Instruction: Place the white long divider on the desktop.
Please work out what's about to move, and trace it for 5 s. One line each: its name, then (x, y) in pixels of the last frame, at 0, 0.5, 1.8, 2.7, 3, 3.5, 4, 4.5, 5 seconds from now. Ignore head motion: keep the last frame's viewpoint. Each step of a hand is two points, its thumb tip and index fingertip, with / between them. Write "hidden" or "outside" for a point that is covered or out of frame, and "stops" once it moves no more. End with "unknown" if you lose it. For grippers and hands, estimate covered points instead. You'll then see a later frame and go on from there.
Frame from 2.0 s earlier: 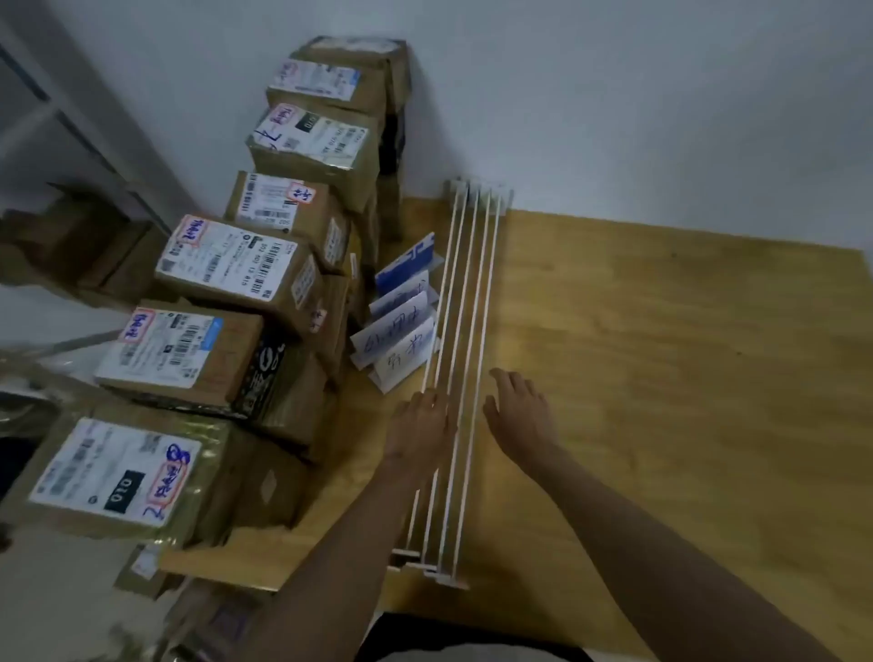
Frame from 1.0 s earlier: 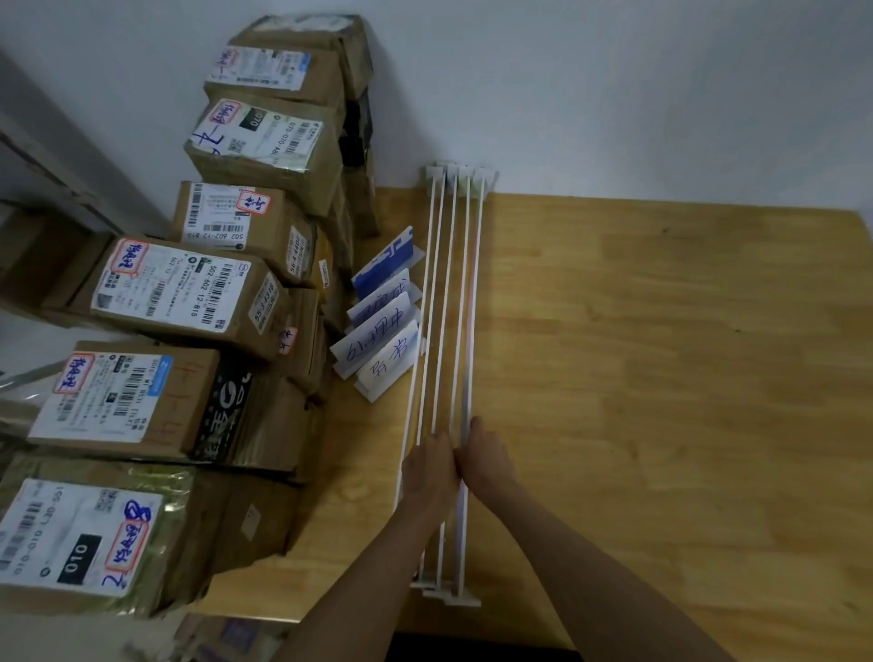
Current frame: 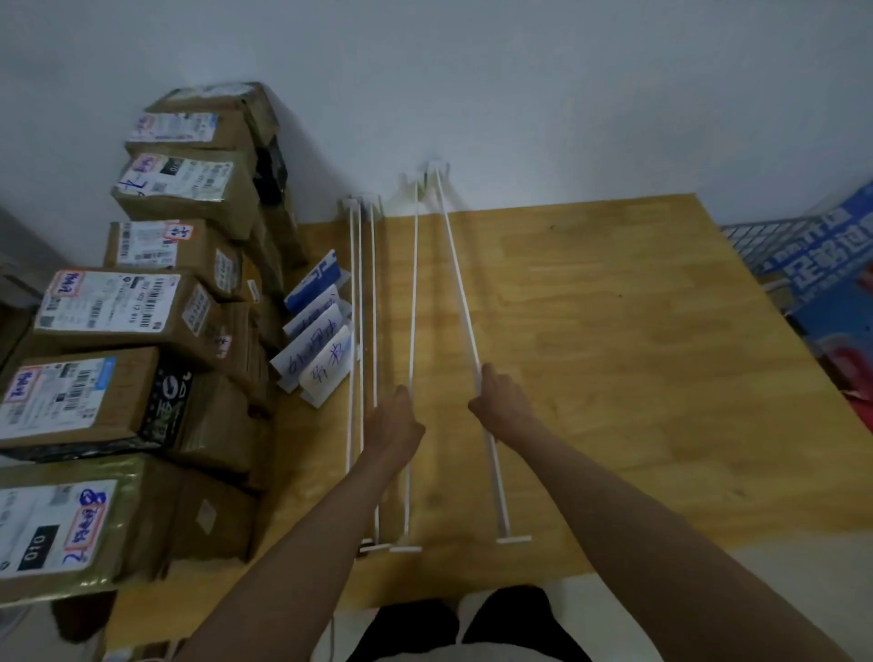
long white divider: (472, 344) (583, 350) (765, 330) (754, 335) (760, 333) (738, 336) (738, 333) (736, 314) (736, 314)
long white divider: (412, 352) (503, 354) (661, 340) (660, 346) (668, 342) (645, 344) (640, 343) (649, 342) (649, 342)
left hand: (413, 424)/(408, 403) (513, 428)/(499, 404) (697, 401)/(676, 379) (703, 404)/(683, 384) (716, 402)/(693, 380) (695, 404)/(673, 383) (692, 403)/(670, 384) (708, 358)/(674, 345) (654, 352)/(613, 329)
right hand: (478, 401)/(486, 381) (603, 406)/(606, 384) (809, 378)/(805, 362) (804, 381)/(797, 365) (811, 378)/(805, 361) (792, 383)/(787, 366) (789, 377)/(792, 367) (802, 336)/(799, 319) (734, 322)/(721, 292)

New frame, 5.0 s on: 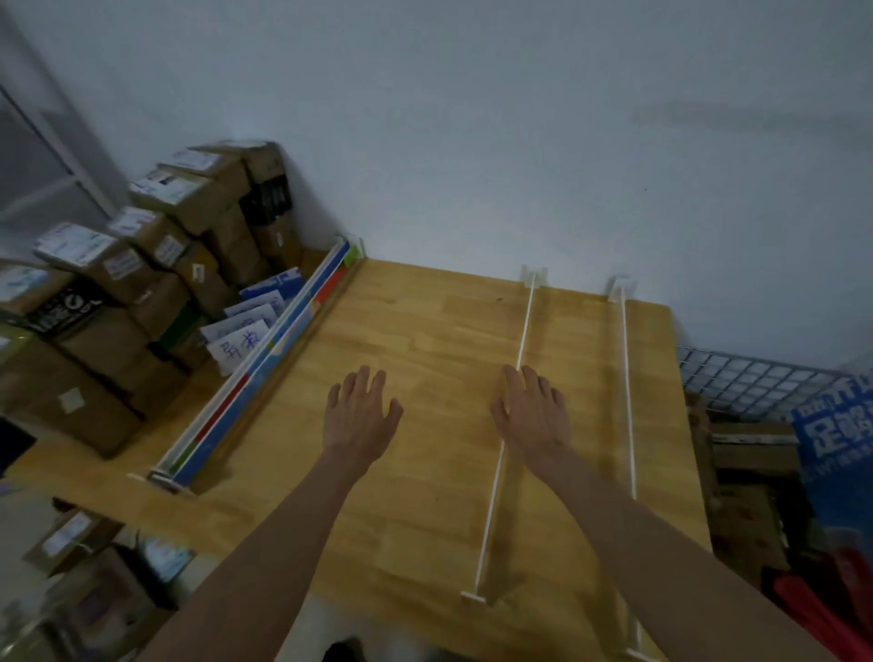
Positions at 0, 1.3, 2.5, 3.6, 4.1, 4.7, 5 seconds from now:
long white divider: (270, 366) (270, 366) (270, 359) (275, 371) (290, 371) (281, 368) (281, 368)
long white divider: (262, 359) (262, 359) (262, 359) (276, 365) stops
left hand: (396, 395)/(380, 367) (187, 413)/(195, 400) (200, 416)/(208, 414) (207, 436)/(220, 429) (220, 434)/(229, 434) (190, 455)/(195, 438) (178, 453)/(186, 431)
right hand: (499, 400)/(508, 371) (231, 407)/(245, 389) (216, 419)/(231, 418) (228, 436)/(243, 433) (249, 445)/(261, 444) (210, 453)/(223, 458) (206, 449)/(230, 454)

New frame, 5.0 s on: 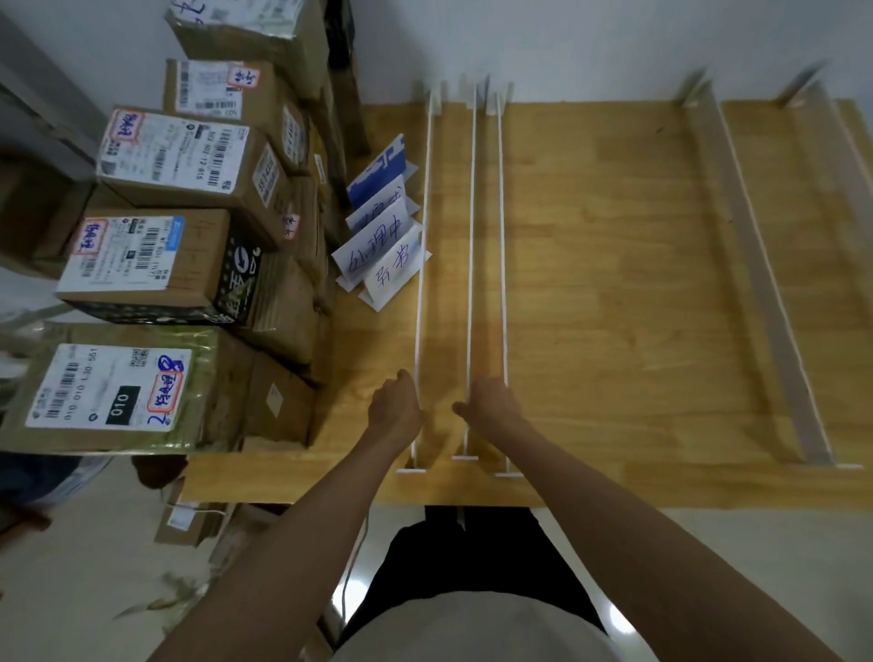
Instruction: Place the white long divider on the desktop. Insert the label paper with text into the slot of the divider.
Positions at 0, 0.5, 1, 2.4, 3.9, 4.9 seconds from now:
long white divider: (503, 280) (506, 289) (573, 286) (630, 287) (534, 274) (534, 274)
long white divider: (472, 273) (475, 276) (495, 276) (568, 273) (434, 184) (434, 184)
long white divider: (420, 280) (437, 273) stops
left hand: (418, 413)/(403, 386) (478, 388)/(460, 351) (478, 393)/(471, 356) (533, 392)/(524, 359) (470, 300)/(442, 282) (377, 290)/(358, 271)
right hand: (456, 401)/(475, 397) (510, 399)/(519, 385) (577, 392)/(585, 370) (650, 397)/(657, 374) (585, 284)/(580, 252) (427, 234)/(411, 212)

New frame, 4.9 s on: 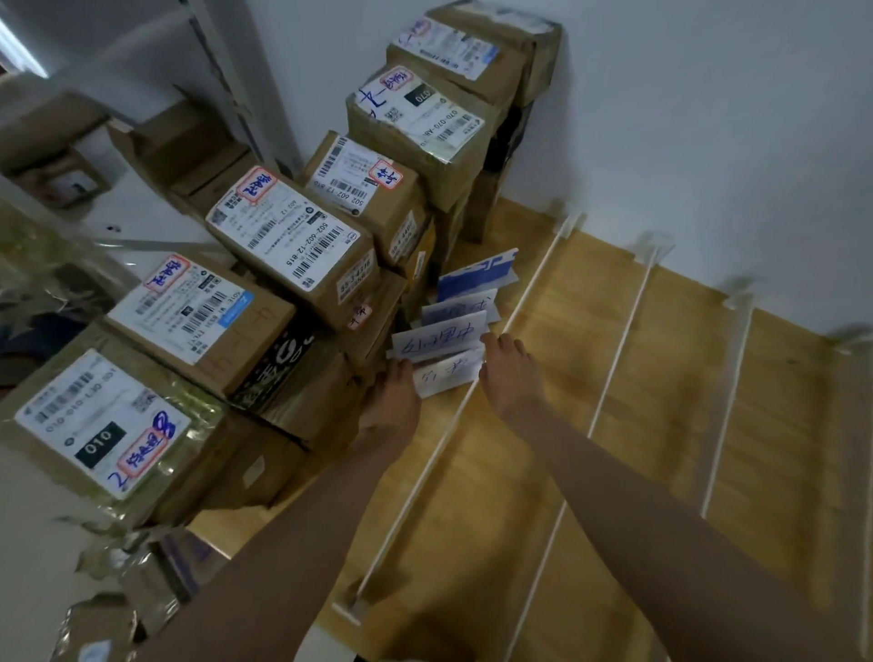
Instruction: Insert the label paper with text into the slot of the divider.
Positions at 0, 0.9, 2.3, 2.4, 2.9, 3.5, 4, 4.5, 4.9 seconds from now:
long white divider: (467, 399) (467, 399) (467, 399) (467, 399) (511, 436) (488, 421) (479, 412) (576, 452) (576, 452)
long white divider: (467, 399) (467, 399) (467, 399) (467, 399) (488, 422) (475, 409) (475, 407) (477, 395) (477, 395)
folded paper label reading 异常: (449, 373) (439, 381) (472, 376) (481, 379) (513, 393) (526, 384) (529, 390) (579, 398) (747, 469)
folded paper label reading 处理中: (439, 338) (421, 341) (435, 356) (426, 357) stops
left hand: (413, 393)/(405, 364) (403, 404)/(395, 376) (405, 413)/(408, 387) (425, 431)/(417, 418) (460, 478)/(454, 443) (452, 460)/(445, 447) (458, 455)/(445, 430) (524, 374)/(525, 364) (684, 416)/(694, 416)
right hand: (488, 365)/(485, 336) (491, 364)/(475, 351) (535, 378)/(512, 349) (542, 383)/(527, 354) (575, 400)/(567, 378) (591, 402)/(584, 378) (598, 407)/(588, 382) (662, 420)/(650, 390) (848, 512)/(836, 487)

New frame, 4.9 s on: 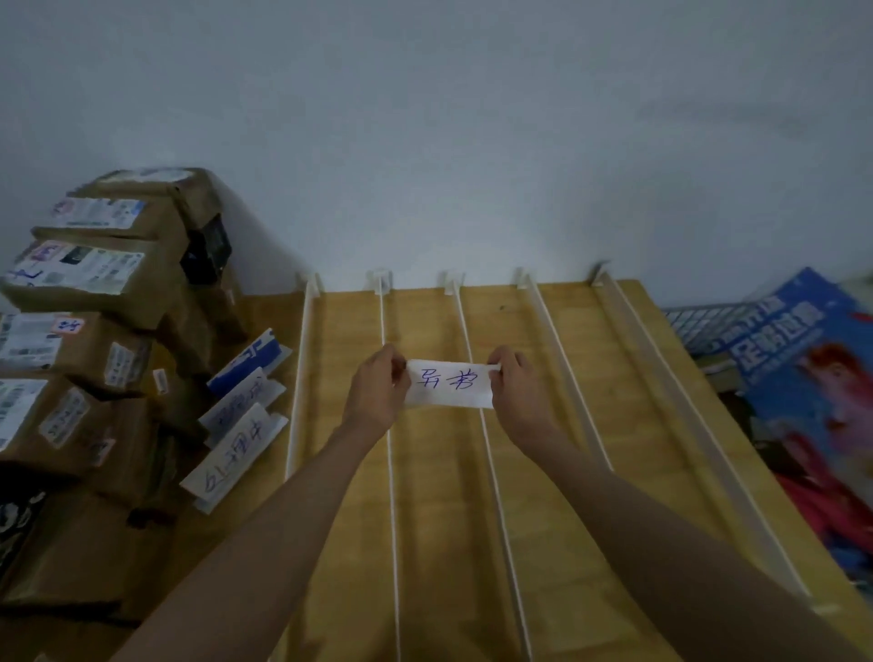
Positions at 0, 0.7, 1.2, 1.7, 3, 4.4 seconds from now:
folded paper label reading 异常: (449, 384) (640, 385) (658, 341) (602, 291) (576, 290) (576, 290)
left hand: (402, 374)/(403, 371) (612, 381)/(613, 376) (639, 336)/(640, 330) (593, 289)/(579, 278) (608, 294)/(587, 277) (297, 454)/(269, 434)
right hand: (503, 373)/(494, 364) (704, 365)/(702, 358) (716, 324)/(716, 320) (645, 289)/(644, 278) (643, 294)/(641, 271) (368, 428)/(364, 399)

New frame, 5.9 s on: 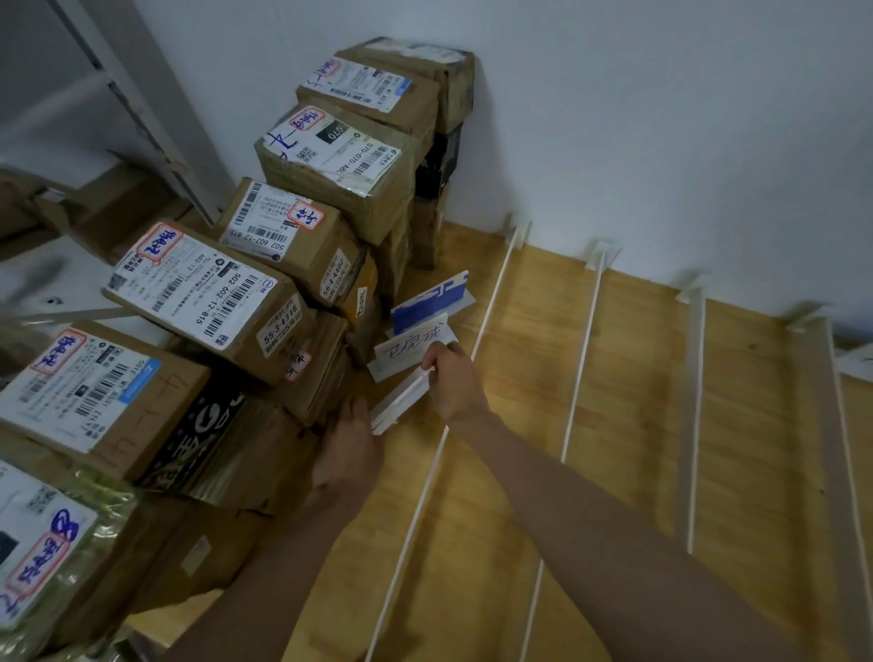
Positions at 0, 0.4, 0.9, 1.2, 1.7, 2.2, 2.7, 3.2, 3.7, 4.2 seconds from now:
folded paper label reading 处理中: (402, 399) (417, 394) (484, 386) (545, 398) (679, 417) (633, 289) (574, 248) (577, 255) (576, 262) (567, 251)
left hand: (373, 437)/(366, 419) (383, 429)/(374, 407) (426, 384)/(413, 361) (477, 372)/(468, 360) (598, 381)/(589, 354) (570, 285)/(560, 257) (522, 251)/(523, 220) (531, 262)/(531, 230) (540, 271)/(529, 240) (530, 258)/(516, 229)
right hand: (433, 373)/(426, 369) (438, 361)/(436, 353) (546, 361)/(535, 346) (620, 381)/(604, 365) (756, 412)/(747, 400) (686, 310)/(686, 292) (624, 287)/(618, 262) (625, 292)/(623, 266) (613, 292)/(607, 271) (608, 277)/(606, 251)

